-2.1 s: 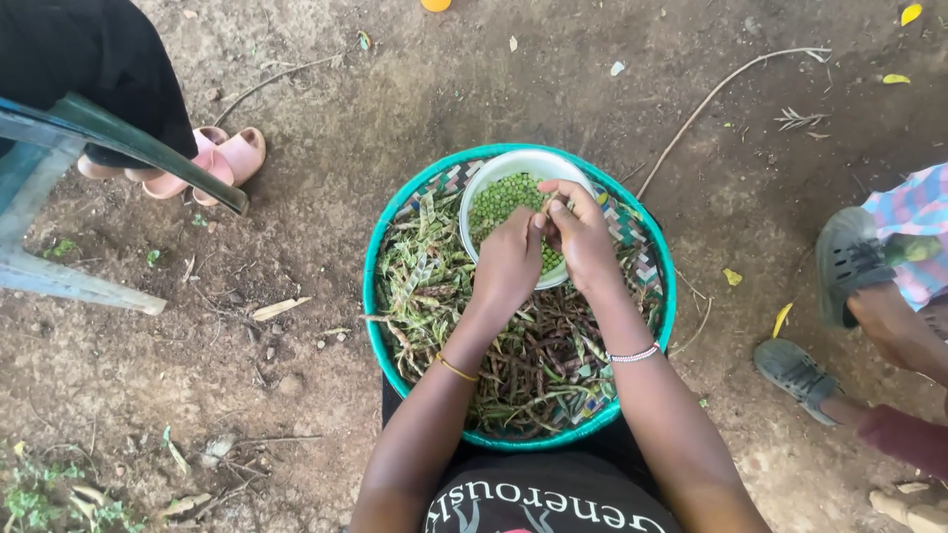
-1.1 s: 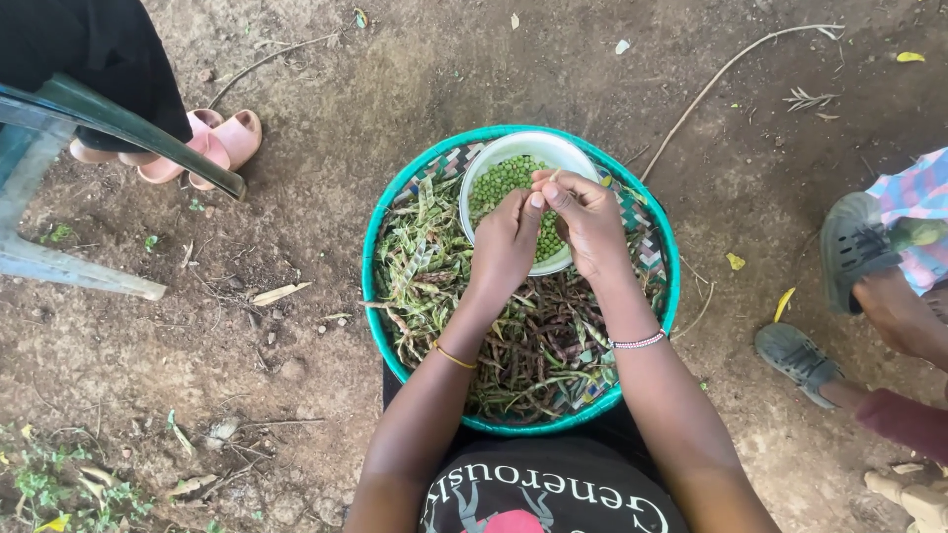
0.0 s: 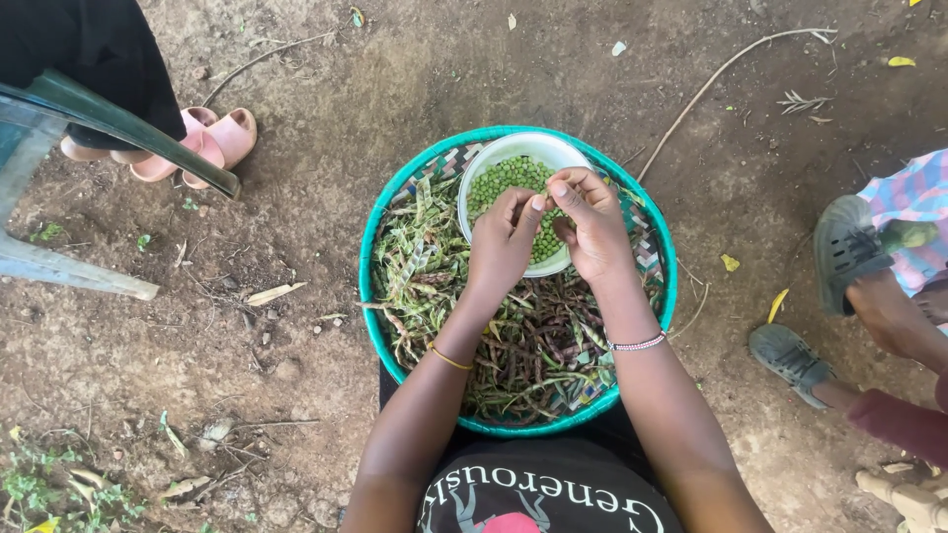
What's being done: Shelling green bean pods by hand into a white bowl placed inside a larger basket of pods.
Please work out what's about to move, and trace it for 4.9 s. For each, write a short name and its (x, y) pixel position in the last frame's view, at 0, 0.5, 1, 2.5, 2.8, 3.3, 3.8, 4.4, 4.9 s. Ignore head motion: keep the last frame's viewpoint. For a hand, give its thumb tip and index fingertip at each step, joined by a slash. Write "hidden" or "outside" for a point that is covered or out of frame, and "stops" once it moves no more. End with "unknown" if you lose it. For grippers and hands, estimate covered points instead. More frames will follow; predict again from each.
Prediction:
left hand: (536, 197)/(544, 206) (537, 198)/(543, 201) (527, 194)/(542, 199) (529, 196)/(544, 222) (530, 197)/(544, 224) (529, 196)/(533, 206) (514, 191)/(530, 216) stops
right hand: (557, 184)/(555, 184) (549, 187)/(550, 178) (548, 188)/(547, 180) (545, 189)/(539, 194) (545, 190)/(541, 193) (542, 195)/(550, 204) (529, 200)/(534, 208) (541, 203)/(533, 215) (560, 191)/(550, 197)

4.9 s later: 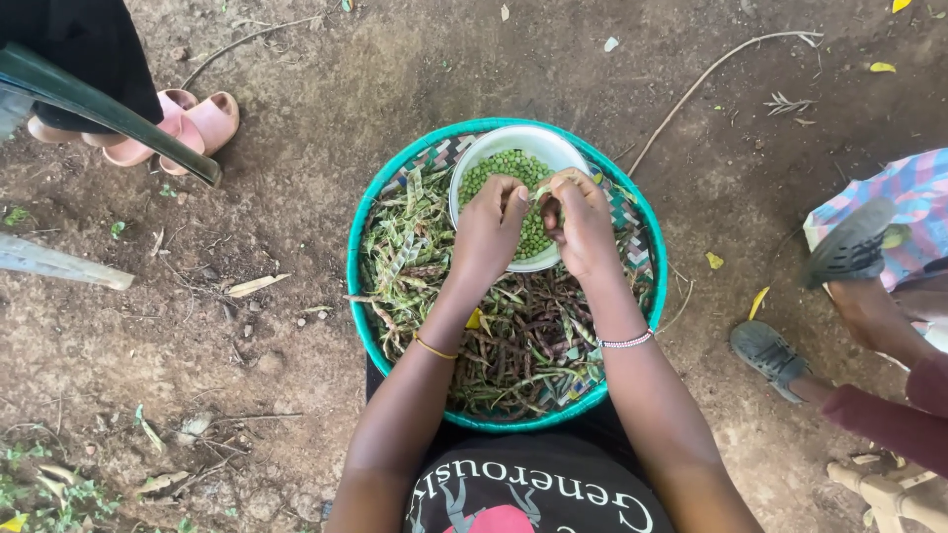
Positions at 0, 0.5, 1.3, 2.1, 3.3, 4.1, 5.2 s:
pale green bean pod: (542, 190) (549, 183) (543, 182) (536, 184) (556, 171) (555, 182) (563, 179)
left hand: (515, 188)/(523, 195) (520, 197)/(527, 185) (526, 191)/(520, 189) (510, 188)/(508, 185) (516, 186)/(522, 183) (545, 191)/(532, 176) (537, 195)/(538, 188)
right hand: (554, 187)/(544, 192) (557, 177)/(557, 188) (541, 183)/(540, 192) (520, 194)/(532, 191) (535, 185)/(541, 180) (530, 182)/(535, 175) (544, 180)/(549, 178)

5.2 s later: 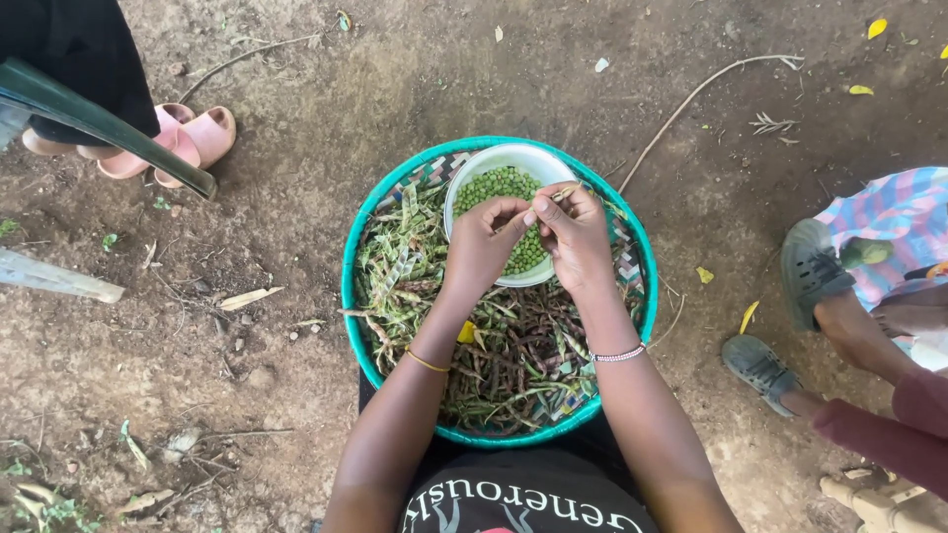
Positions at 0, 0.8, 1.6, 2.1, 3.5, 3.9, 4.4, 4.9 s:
pale green bean pod: (555, 197) (549, 204) (508, 212) (396, 188) hidden hidden hidden hidden
green bean pod: hidden hidden hidden (566, 202) (542, 197) (532, 193) (514, 223) (518, 219)
left hand: (531, 212)/(531, 205) (529, 214)/(532, 209) (480, 205)/(485, 214) (419, 181)/(394, 183) (429, 207)/(448, 191) (478, 210)/(500, 184) (511, 216)/(504, 198) (506, 211)/(501, 205)
right hand: (538, 198)/(542, 196) (544, 197)/(540, 198) (533, 209)/(526, 200) (554, 223)/(567, 184) (536, 208)/(524, 186) (538, 212)/(532, 180) (519, 229)/(508, 244) (508, 225)/(506, 226)

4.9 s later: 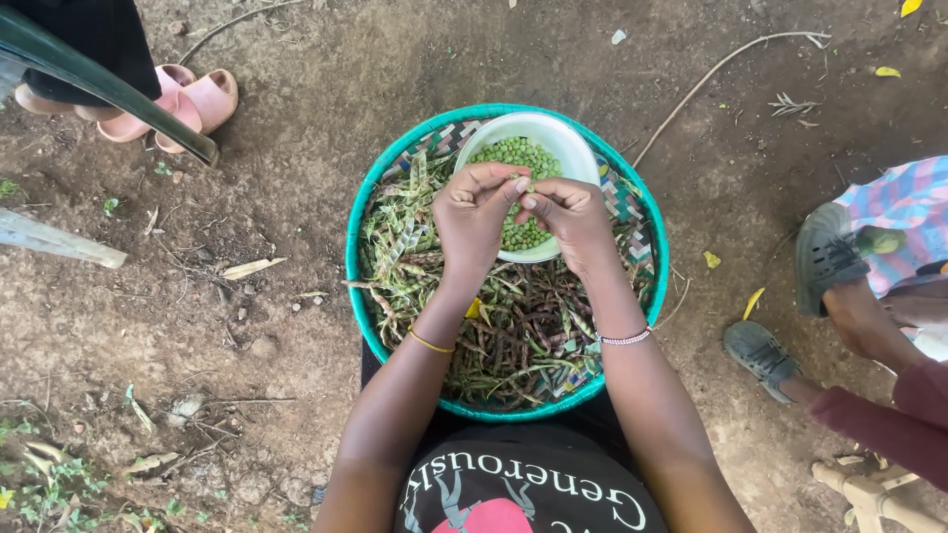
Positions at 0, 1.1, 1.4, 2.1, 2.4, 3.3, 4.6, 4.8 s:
green bean pod: (530, 188) (572, 180) (569, 184) (563, 192) (565, 192) (555, 163) (563, 166) (563, 173)
left hand: (518, 179)/(514, 173) (533, 185)/(533, 175) (528, 188)/(529, 182) (518, 193)/(530, 200) (527, 196)/(542, 204) (536, 198)/(536, 201) (532, 195)/(533, 188) (532, 196)/(535, 188)
right hand: (519, 195)/(517, 196) (546, 182)/(548, 176) (540, 184)/(545, 180) (532, 196)/(539, 190) (534, 202)/(543, 196) (539, 187)/(542, 187) stops

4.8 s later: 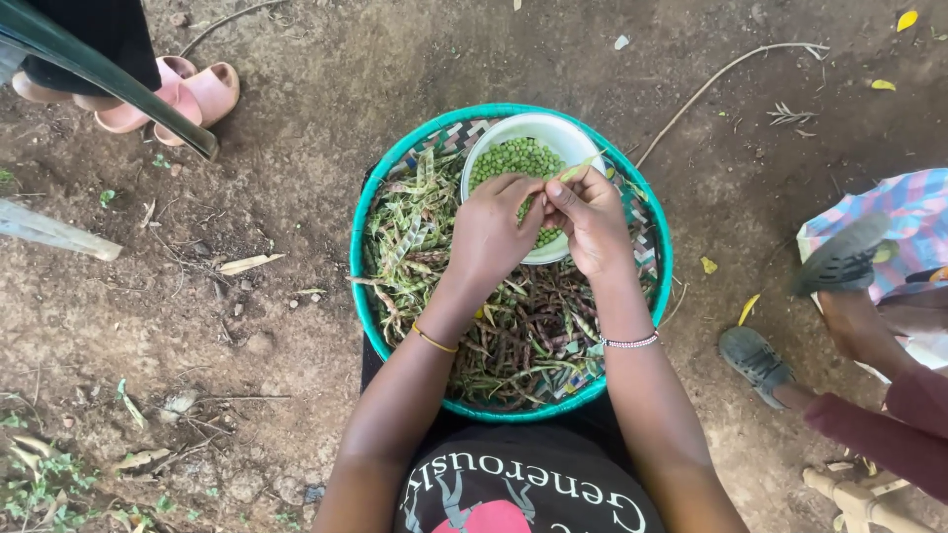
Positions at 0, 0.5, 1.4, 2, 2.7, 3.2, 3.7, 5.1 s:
right hand: (550, 184)/(553, 185) (557, 181)/(559, 188) (566, 178)/(547, 191) (545, 190)/(546, 176) (556, 189)/(549, 179) (551, 188)/(545, 175) (539, 192)/(551, 160) (567, 174)/(555, 180)

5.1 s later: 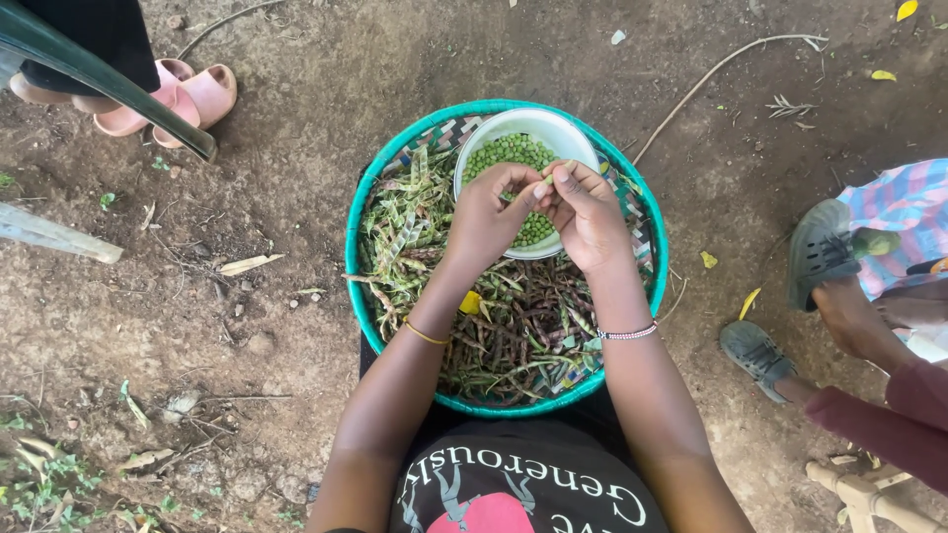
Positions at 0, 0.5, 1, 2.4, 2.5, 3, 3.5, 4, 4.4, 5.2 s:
green bean pod: (551, 179) (556, 186) (548, 190) (538, 180) stops
left hand: (540, 182)/(544, 181) (545, 188)/(551, 184) (536, 189)/(537, 193) (524, 180)/(532, 184) (533, 181)/(532, 183) (533, 177)/(522, 181) (530, 177)/(531, 170) (518, 176)/(523, 186) (522, 179)/(526, 187) (515, 174)/(525, 176)
right hand: (561, 169)/(549, 175) (567, 165)/(553, 182) (559, 170)/(551, 183) (547, 178)/(540, 163) (544, 180)/(540, 164) (549, 183)/(538, 166) (545, 177)/(552, 171) (534, 189)/(545, 177) (536, 182)/(541, 173) (529, 192)/(536, 171)

